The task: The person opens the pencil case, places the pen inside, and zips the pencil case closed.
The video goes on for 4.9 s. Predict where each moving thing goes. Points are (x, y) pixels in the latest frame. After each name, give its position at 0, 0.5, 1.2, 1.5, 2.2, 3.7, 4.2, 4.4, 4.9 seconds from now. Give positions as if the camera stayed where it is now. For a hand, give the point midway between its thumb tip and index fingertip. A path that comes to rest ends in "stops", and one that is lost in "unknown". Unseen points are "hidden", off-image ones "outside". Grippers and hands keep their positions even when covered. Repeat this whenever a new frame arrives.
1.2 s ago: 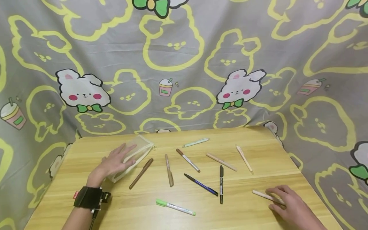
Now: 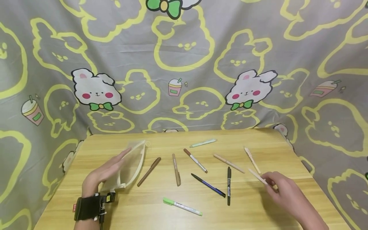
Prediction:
off-white pen: (263, 180) (241, 161) (205, 155) (193, 157) (167, 164) hidden hidden hidden hidden
right hand: (267, 183) (245, 163) (209, 155) (197, 157) (170, 160) (150, 160) (176, 157) (187, 154) (217, 140)

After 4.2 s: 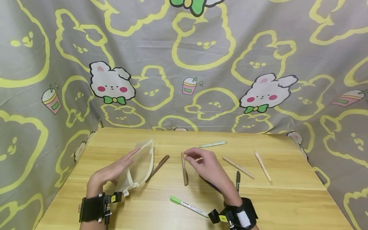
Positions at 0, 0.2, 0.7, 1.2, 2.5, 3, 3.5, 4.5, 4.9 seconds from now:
cream click pen: (263, 167) (263, 167) (263, 167) hidden (265, 166) (265, 162) (261, 155) (242, 154) (236, 153)
right hand: (188, 157) (199, 155) (231, 143) (256, 144) (270, 166) (269, 162) (265, 155) (246, 151) (240, 151)

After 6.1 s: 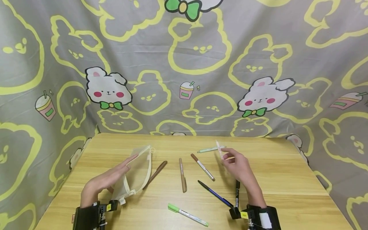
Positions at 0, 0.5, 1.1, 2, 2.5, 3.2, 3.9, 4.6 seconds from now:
cream click pen: (222, 157) (213, 158) (195, 167) (183, 177) (174, 177) (153, 174) (136, 171) hidden
right hand: (226, 156) (217, 158) (198, 166) (185, 175) (175, 174) (156, 172) (143, 170) (168, 167)

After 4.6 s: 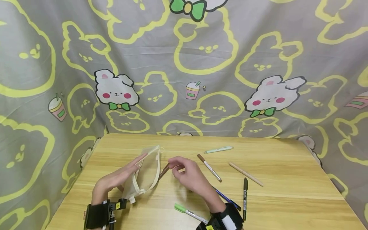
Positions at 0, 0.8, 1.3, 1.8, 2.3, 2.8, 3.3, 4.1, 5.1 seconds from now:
beige pen: (246, 174) (246, 174) (246, 174) (241, 171) (242, 170) (243, 164) (241, 162) (235, 164) (219, 165)
right hand: (174, 167) (212, 160) (234, 161) (244, 167) (244, 168) (246, 161) (245, 156) (239, 159) (224, 159)

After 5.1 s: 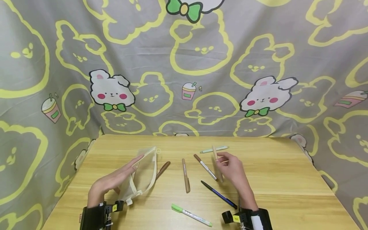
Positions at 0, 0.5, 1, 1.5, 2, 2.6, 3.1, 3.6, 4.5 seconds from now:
beige pen: (218, 162) (212, 163) (206, 165) (201, 167) (199, 168) (192, 170) (185, 170) (176, 171) (166, 172)
right hand: (220, 158) (215, 159) (209, 160) (204, 164) (201, 164) (194, 165) (186, 165) (179, 165) (168, 169)

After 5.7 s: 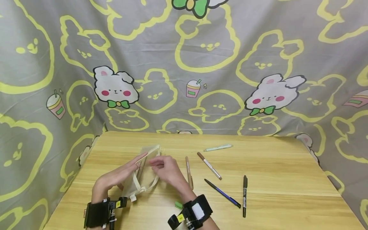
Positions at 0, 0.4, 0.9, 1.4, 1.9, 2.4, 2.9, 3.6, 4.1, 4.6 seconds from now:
black marker: (244, 195) (244, 195) (244, 195) (244, 195) (244, 195) (245, 194) (243, 193) (249, 187) (247, 179) (240, 174)
right hand: (154, 167) (172, 167) (193, 170) (222, 167) (241, 168) (249, 179) (246, 184) (249, 171) (247, 162) (241, 161)

